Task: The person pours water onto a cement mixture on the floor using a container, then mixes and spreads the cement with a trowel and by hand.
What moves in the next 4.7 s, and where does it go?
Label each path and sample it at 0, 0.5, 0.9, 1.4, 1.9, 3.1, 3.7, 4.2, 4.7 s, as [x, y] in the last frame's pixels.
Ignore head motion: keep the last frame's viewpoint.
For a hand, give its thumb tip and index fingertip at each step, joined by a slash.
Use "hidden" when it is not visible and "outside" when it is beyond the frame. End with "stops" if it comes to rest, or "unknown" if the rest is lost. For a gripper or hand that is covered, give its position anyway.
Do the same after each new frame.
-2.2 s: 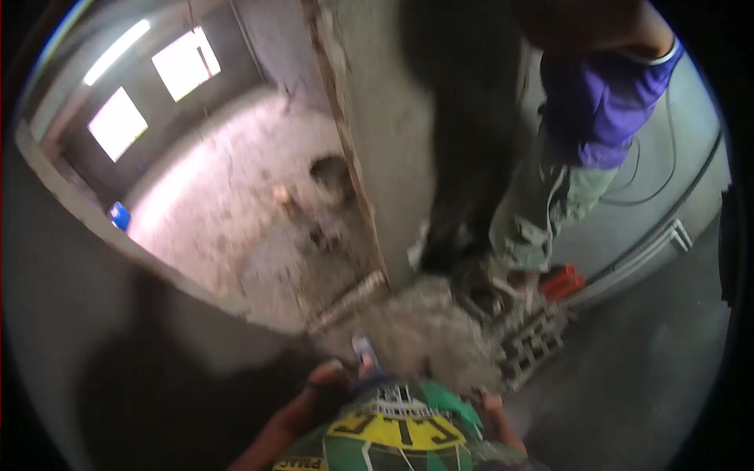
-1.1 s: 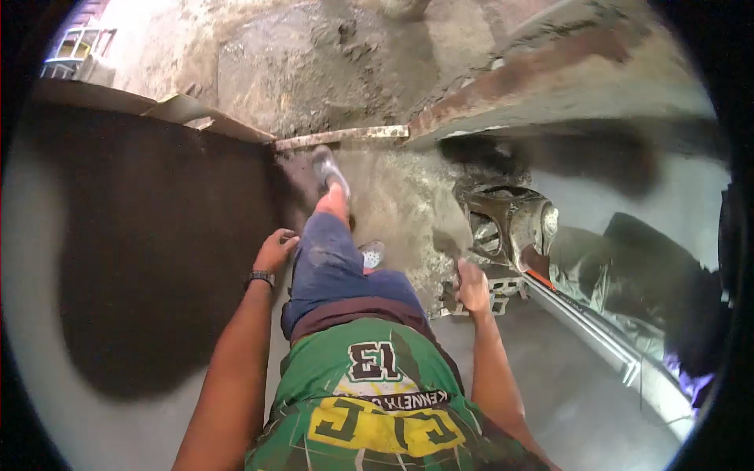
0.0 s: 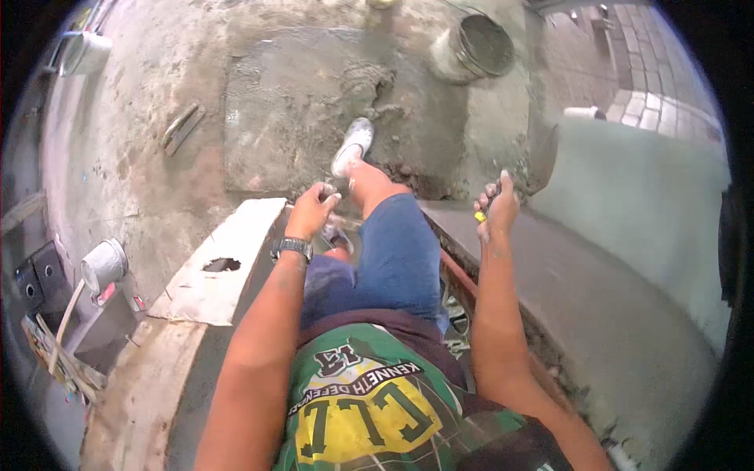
metal trowel with yellow-tipped handle: [495, 171] [473, 114] [510, 54] [399, 134] [308, 171] [366, 216] [356, 192] [357, 207] [339, 198]
left hand: [337, 197]/[330, 196] [259, 128]/[254, 130] outside outside outside [328, 118]/[337, 128] [322, 111]/[325, 127] [324, 109]/[328, 121] [320, 100]/[325, 117]
right hand: [505, 170]/[498, 186] [470, 137]/[478, 159] [496, 64]/[495, 86] [362, 115]/[342, 121] [292, 155]/[269, 150] [357, 204]/[349, 206] [349, 183]/[338, 186] [348, 197]/[338, 201] [330, 191]/[324, 196]

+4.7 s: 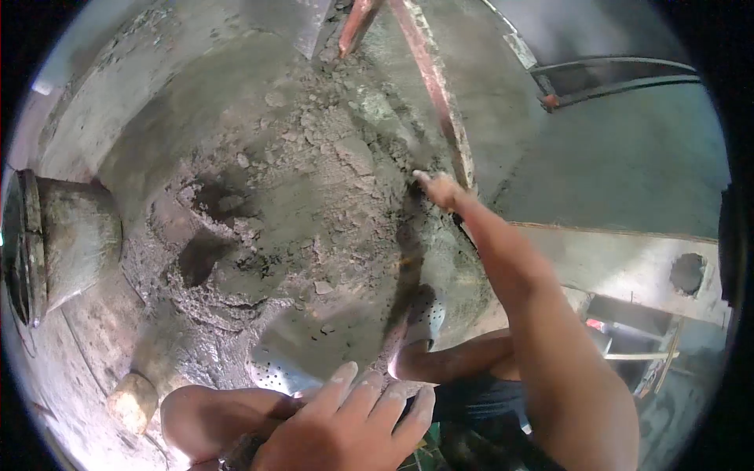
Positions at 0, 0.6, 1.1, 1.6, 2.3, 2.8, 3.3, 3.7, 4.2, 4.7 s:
metal trowel with yellow-tipped handle: [410, 157] [406, 157] [418, 146] [422, 172] [442, 190] [441, 202] [454, 200] [443, 209] [459, 218] [443, 208]
left hand: [412, 447]/[440, 399] [430, 429]/[451, 384] [402, 436]/[413, 385] [408, 434]/[439, 379] [293, 375]/[269, 324] [315, 381]/[297, 329] [308, 378]/[293, 327] [318, 382]/[298, 333] [294, 387]/[290, 328] [319, 416]/[300, 350]
right hand: [415, 177]/[422, 179] [424, 182]/[435, 189] [423, 165]/[440, 179] [440, 203]/[454, 211] [446, 210]/[451, 228] [445, 237]/[457, 240] [447, 226]/[454, 236] [437, 239]/[442, 251] [458, 250]/[464, 258] [446, 239]/[451, 242]

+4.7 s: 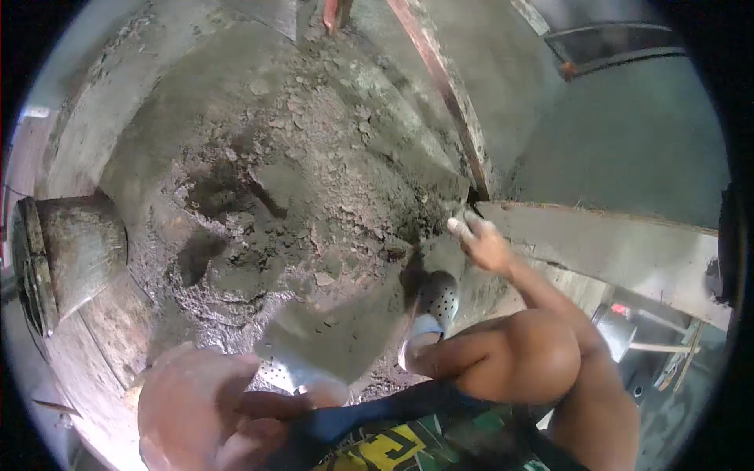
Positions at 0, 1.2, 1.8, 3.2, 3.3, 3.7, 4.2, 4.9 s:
metal trowel with yellow-tipped handle: [448, 188] [385, 53] [349, 65] [285, 88] [297, 118] [297, 54] [328, 151] [359, 125]
left hand: [267, 437]/[238, 373] [249, 446]/[228, 401] [237, 436]/[217, 395] [211, 417]/[215, 390] [206, 425]/[210, 399] [218, 435]/[233, 418] outside/[221, 420] [249, 463]/[219, 416]
right hand: [451, 225]/[460, 227] [382, 87]/[395, 99] [349, 87]/[367, 91] [307, 113]/[325, 109] [318, 148]/[338, 144] [313, 79]/[338, 76] [351, 184]/[378, 181] [376, 152]/[398, 157]

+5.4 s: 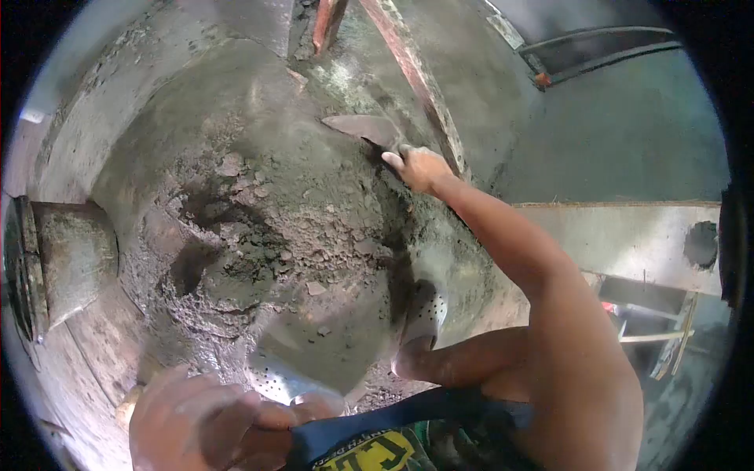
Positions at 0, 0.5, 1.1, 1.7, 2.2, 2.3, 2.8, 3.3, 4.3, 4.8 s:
metal trowel with yellow-tipped handle: [368, 130] [348, 182] [370, 89] [357, 96] [405, 132] [404, 131] [350, 64] [362, 98] [373, 114] [408, 129]
left hand: [253, 438]/[223, 391] [243, 427]/[217, 383] [243, 430]/[221, 384] [227, 418]/[212, 374] [229, 414]/[219, 370] [231, 414]/[225, 371] [265, 414]/[271, 371] [231, 412]/[237, 370] [243, 412]/[233, 372] [241, 411]/[205, 373]
right hand: [387, 154]/[407, 162] [383, 210]/[403, 212] [379, 108]/[391, 122] [372, 113]/[388, 120] [423, 153]/[440, 160] [418, 149]/[436, 155] [366, 90]/[375, 91] [395, 118]/[399, 114] [383, 134]/[398, 136] [416, 160]/[429, 164]

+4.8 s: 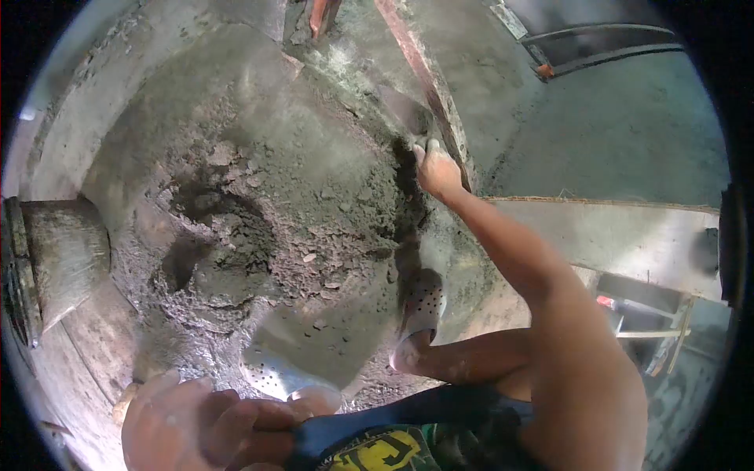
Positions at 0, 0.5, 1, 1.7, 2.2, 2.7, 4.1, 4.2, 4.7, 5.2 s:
metal trowel with yellow-tipped handle: [409, 115] [401, 134] [445, 145] [430, 143] [382, 189] [418, 223] [395, 184] [395, 184] [392, 172] [279, 95]
left hand: [236, 423]/[196, 384] [252, 446]/[221, 398] [255, 441]/[228, 388] [264, 442]/[236, 387] [270, 456]/[245, 406] [269, 455]/[246, 403] [267, 468]/[252, 419] [269, 467]/[255, 421] [269, 458]/[260, 418] [270, 470]/[239, 420]
right hand: [417, 148]/[431, 152] [416, 160]/[429, 164] [446, 181]/[462, 180] [426, 180]/[439, 175] [407, 227]/[420, 219] [415, 260]/[430, 252] [390, 263]/[395, 252] [435, 283]/[437, 272] [418, 204]/[434, 193] [358, 157]/[378, 162]

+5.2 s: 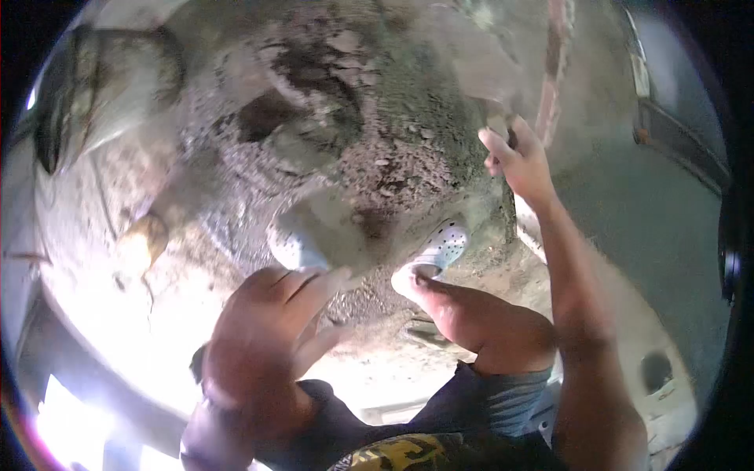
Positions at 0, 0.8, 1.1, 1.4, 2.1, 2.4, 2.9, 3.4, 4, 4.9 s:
metal trowel with yellow-tipped handle: [490, 80] [467, 279] [362, 392] [296, 356] [302, 358] [362, 369] [424, 345] [443, 339] [443, 348] [448, 342]
small yellowish plastic water container: [141, 244] [141, 244] [141, 244] [141, 244] [155, 273] [236, 284] [358, 235] [381, 236] [411, 244] [382, 210]
left hand: [332, 331]/[341, 282] [255, 424]/[241, 393] [190, 375]/[177, 361] [162, 287]/[143, 281] [152, 307]/[150, 301] [223, 320]/[222, 315] [344, 269]/[338, 263] [370, 268]/[364, 262] [402, 272]/[398, 264] [383, 232]/[375, 219]
right hand: [486, 127]/[493, 135] [436, 258]/[454, 266] [339, 367]/[356, 363] [307, 368]/[315, 377] [283, 364]/[291, 371] [321, 370]/[321, 383] [363, 366]/[360, 376] [378, 362]/[375, 372] [383, 364]/[379, 379] [388, 364]/[382, 375]

